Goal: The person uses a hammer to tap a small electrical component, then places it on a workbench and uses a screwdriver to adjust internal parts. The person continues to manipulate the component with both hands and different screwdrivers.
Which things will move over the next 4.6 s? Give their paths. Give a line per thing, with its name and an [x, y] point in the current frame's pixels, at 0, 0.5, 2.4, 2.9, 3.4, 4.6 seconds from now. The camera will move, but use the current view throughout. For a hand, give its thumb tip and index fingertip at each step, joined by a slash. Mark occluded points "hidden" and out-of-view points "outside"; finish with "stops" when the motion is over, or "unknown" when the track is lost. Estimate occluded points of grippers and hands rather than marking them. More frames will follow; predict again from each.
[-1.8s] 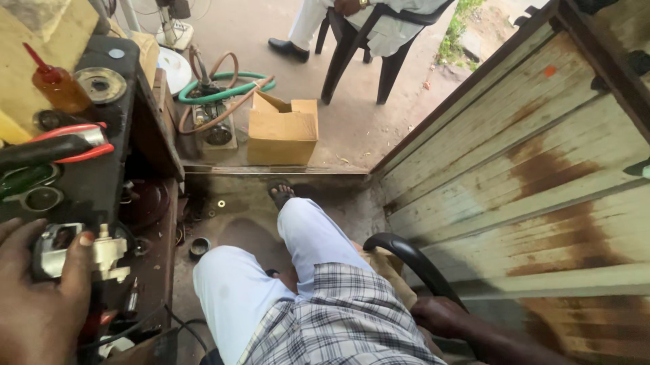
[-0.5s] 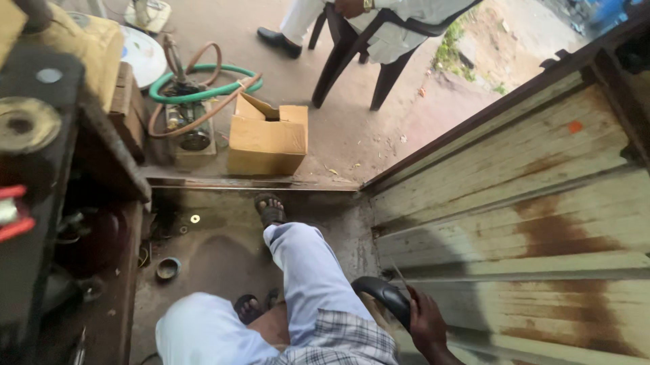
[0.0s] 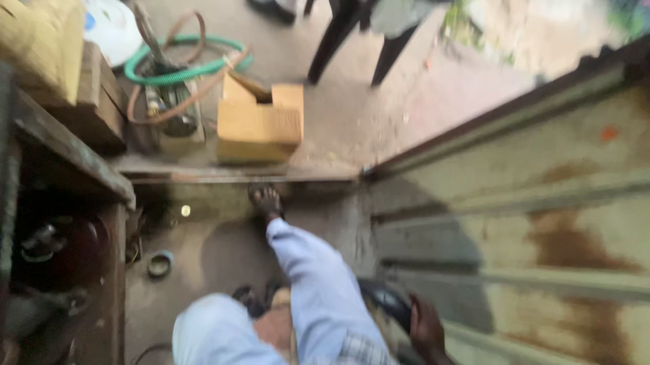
red-handled screwdriver: hidden hidden [412, 343] outside outside outside
right hand: [414, 305]/[411, 293] [407, 296]/[407, 283] outside/[419, 347] outside outside outside

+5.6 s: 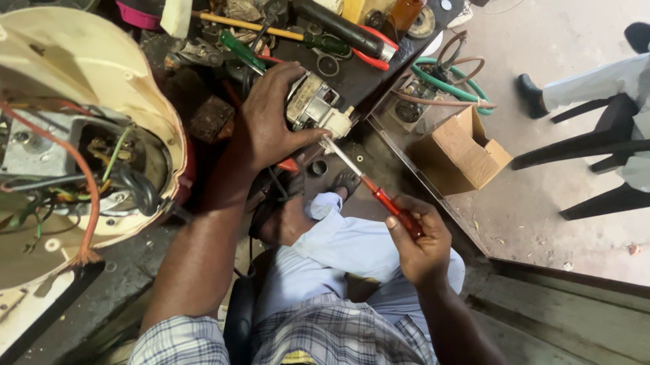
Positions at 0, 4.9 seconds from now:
red-handled screwdriver: [372, 187] [334, 171]
right hand: [389, 221]/[397, 202] [376, 194]/[373, 190]

